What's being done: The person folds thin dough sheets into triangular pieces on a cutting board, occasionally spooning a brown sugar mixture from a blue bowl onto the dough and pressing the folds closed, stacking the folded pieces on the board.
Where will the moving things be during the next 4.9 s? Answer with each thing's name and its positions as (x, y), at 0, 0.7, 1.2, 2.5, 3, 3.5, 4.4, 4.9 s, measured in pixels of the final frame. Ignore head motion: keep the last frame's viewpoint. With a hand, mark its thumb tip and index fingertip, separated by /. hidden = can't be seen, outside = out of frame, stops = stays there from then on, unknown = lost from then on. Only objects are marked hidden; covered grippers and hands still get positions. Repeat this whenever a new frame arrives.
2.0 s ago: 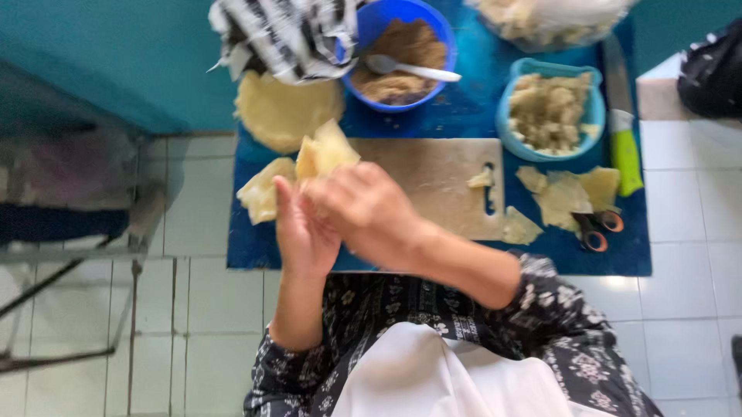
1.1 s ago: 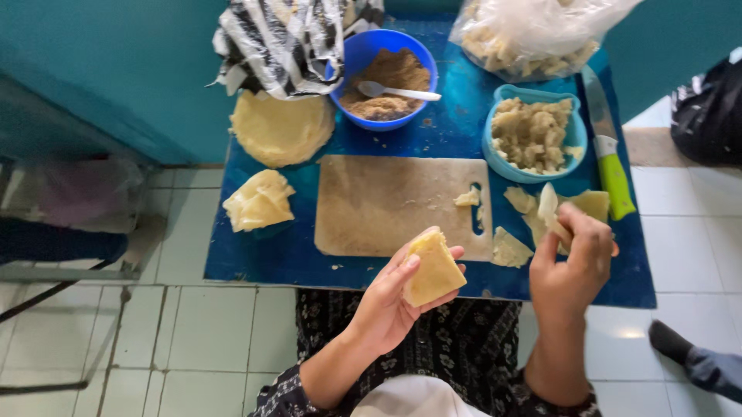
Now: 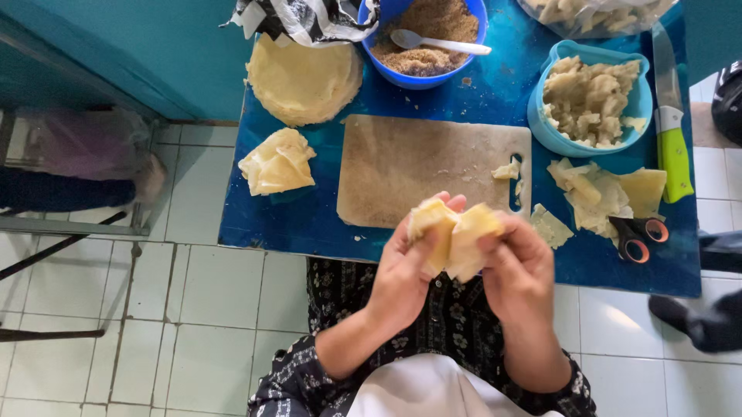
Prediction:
stack of cut dough wedges: (430, 232) (441, 216) (430, 213) (395, 215) (366, 140) stops
thick yellow dough wedge: (472, 241) (568, 197) stops
thin translucent dough wedge: hidden hidden hidden (458, 221) (522, 241) (484, 217) (454, 229) (458, 237)
left hand: (432, 230)/(444, 195) (417, 216)/(438, 179) (433, 217)/(442, 184) (422, 222)/(415, 203) (430, 178)/(435, 155) (473, 246)/(480, 236) (450, 241)/(454, 240) (451, 246)/(457, 243)
right hand: (489, 243)/(485, 228) (528, 219)/(547, 200) (457, 221)/(450, 218) (491, 223)/(485, 209) (532, 236)/(544, 221) (482, 242)/(504, 202) (473, 243)/(494, 212) (469, 249)/(493, 221)

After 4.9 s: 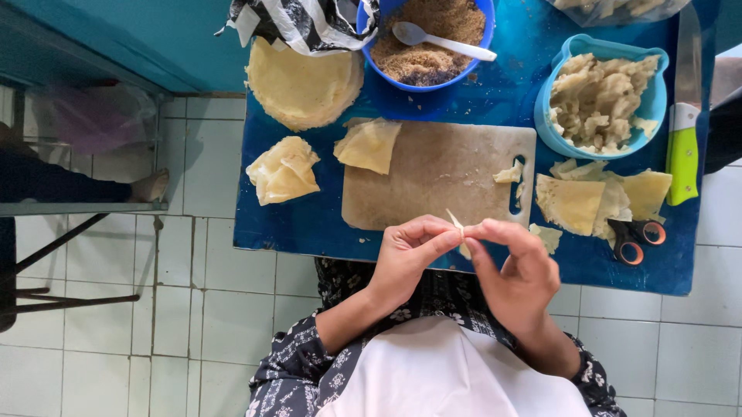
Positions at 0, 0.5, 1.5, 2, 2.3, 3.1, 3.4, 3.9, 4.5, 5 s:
thin translucent dough wedge: (460, 232) (460, 226) (460, 226) (457, 220) (456, 222) (429, 212) (402, 192) (439, 206) (461, 193) (441, 180)
pale layered dough wedge: hidden hidden hidden hidden hidden (564, 216) (559, 195) (567, 198) (576, 204) (576, 204)
left hand: (453, 239)/(459, 236) (455, 237)/(460, 237) (453, 234)/(460, 233) (459, 245)/(459, 236) (455, 245)/(457, 241) (385, 208)/(388, 211) (386, 192)/(386, 192) (423, 199)/(423, 199) (457, 253)/(469, 222) (430, 191)/(427, 178)
right hand: (470, 244)/(493, 220) (472, 239)/(500, 213) (474, 233)/(511, 200) (475, 237)/(509, 196) (466, 244)/(501, 207) (601, 216)/(619, 211) (584, 202)/(589, 160) (577, 182)/(568, 160) (484, 198)/(476, 171) (454, 180)/(458, 159)

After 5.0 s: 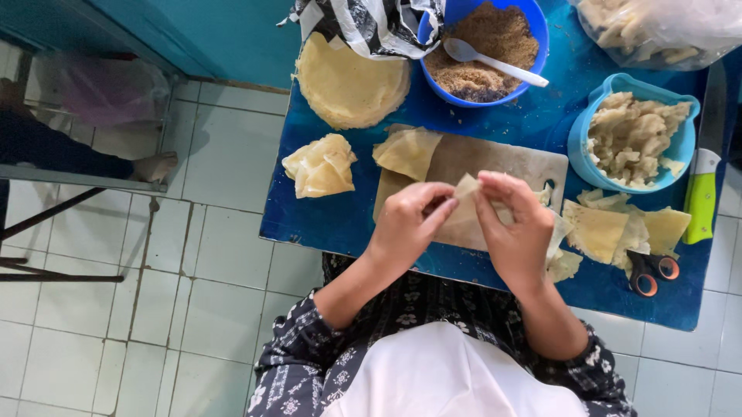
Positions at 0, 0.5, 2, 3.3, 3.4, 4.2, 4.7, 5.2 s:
thin translucent dough wedge: (466, 195) (467, 163) hidden (465, 166) stops
thin dough wedge: hidden hidden (429, 180) (474, 215) (474, 225) (475, 229) (467, 229) (493, 225)
left hand: (455, 203)/(452, 191) (445, 178)/(453, 166) (422, 184)/(421, 151) (449, 218)/(478, 197) (459, 227)/(476, 197) (471, 237)/(464, 228) (443, 229)/(443, 224) (419, 221)/(452, 220)
right hand: (478, 196)/(485, 176) (477, 164)/(479, 143) (458, 169)/(452, 162) (473, 234)/(476, 222) (483, 236)/(477, 226) (488, 229)/(481, 224) (496, 219)/(489, 215) (491, 243)/(492, 232)

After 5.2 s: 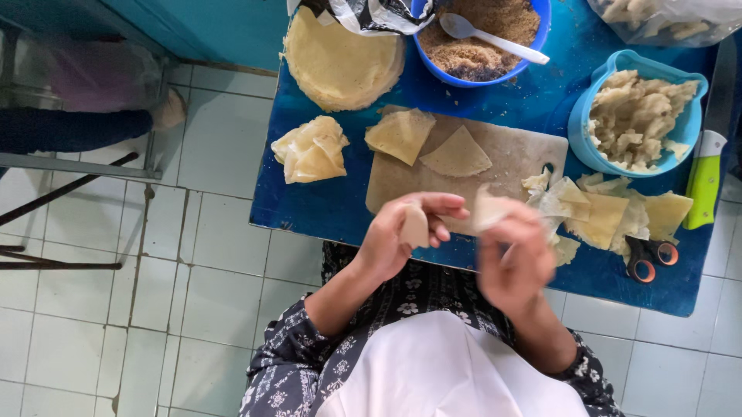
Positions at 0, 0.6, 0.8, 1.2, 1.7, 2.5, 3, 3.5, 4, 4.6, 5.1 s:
thin dough wedge: (489, 211) (459, 207) (457, 184) (453, 162) (458, 155) stops
thin dough wedge: (414, 226) (421, 212) (417, 194) (411, 172) (420, 181) (449, 185) (428, 192) stops
thin dough wedge: hidden hidden hidden hidden hidden hidden hidden (395, 142) (427, 156) (455, 175) (447, 194)
left hand: (414, 207)/(448, 205) (445, 202)/(456, 189) (438, 188)/(437, 178) (444, 174)/(425, 147) (397, 167)/(420, 136) (437, 186)/(440, 170) (407, 186)/(416, 168) (367, 161)/(397, 142) (385, 163)/(393, 138) (433, 176)/(439, 165) (416, 211)/(430, 195)
right hand: (487, 229)/(488, 218) (473, 205)/(471, 197) (473, 187)/(477, 181) (470, 171)/(474, 160) (435, 209)/(439, 195) (470, 182)/(475, 159) (438, 161)/(442, 149) (416, 165)/(417, 155) (466, 143)/(456, 139) (484, 167)/(503, 139) (472, 219)/(457, 207)

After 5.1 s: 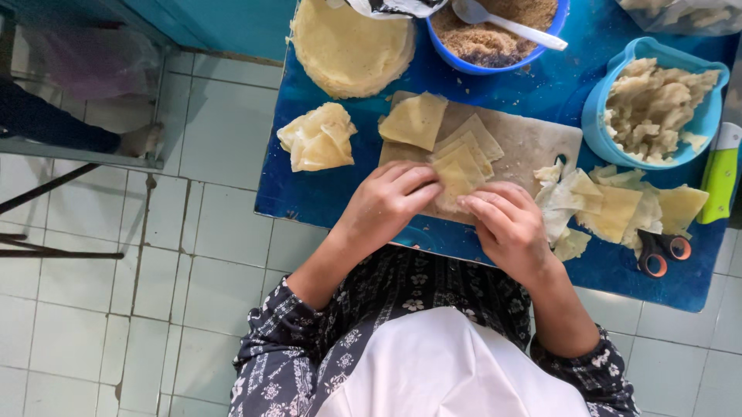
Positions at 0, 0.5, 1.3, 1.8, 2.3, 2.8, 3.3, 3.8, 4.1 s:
stack of cut dough wedges: (415, 120) (415, 120) (399, 130) stops
thin dough wedge: hidden hidden hidden (474, 105) (446, 211) (453, 213) (453, 201) (448, 204) (448, 204)
left hand: (423, 202)/(438, 186) (418, 212)/(432, 200) (393, 135)/(398, 123) (381, 154)/(374, 110) (436, 200)/(452, 183) (435, 215)/(430, 196) (433, 203)/(435, 181) (420, 205)/(422, 193) (406, 201)/(403, 190)
right hand: (479, 211)/(465, 199) (473, 176)/(471, 168) (433, 114)/(430, 109) (519, 103)/(512, 102) (469, 213)/(464, 184) (467, 227)/(472, 207) (463, 214)/(469, 185) (560, 192)/(566, 167) (595, 162)/(605, 149)

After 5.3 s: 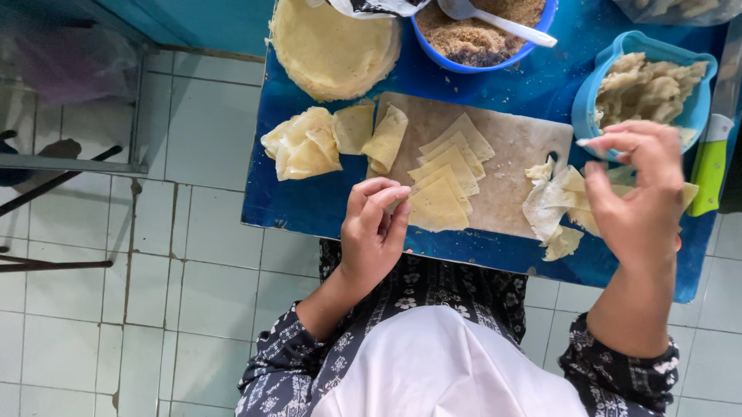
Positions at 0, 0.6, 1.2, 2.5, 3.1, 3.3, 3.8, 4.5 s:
left hand: (407, 203)/(404, 191) (425, 205)/(423, 198) (430, 209)/(430, 197) (428, 193)/(432, 181) (426, 192)/(437, 165) (427, 196)/(436, 168) (426, 194)/(437, 165) (409, 197)/(426, 169)
right hand: (597, 168)/(601, 152) (463, 207)/(447, 182) (489, 197)/(458, 168) (498, 186)/(472, 157) (511, 181)/(472, 151) (522, 174)/(475, 149) (533, 161)/(494, 130) (601, 158)/(605, 153)

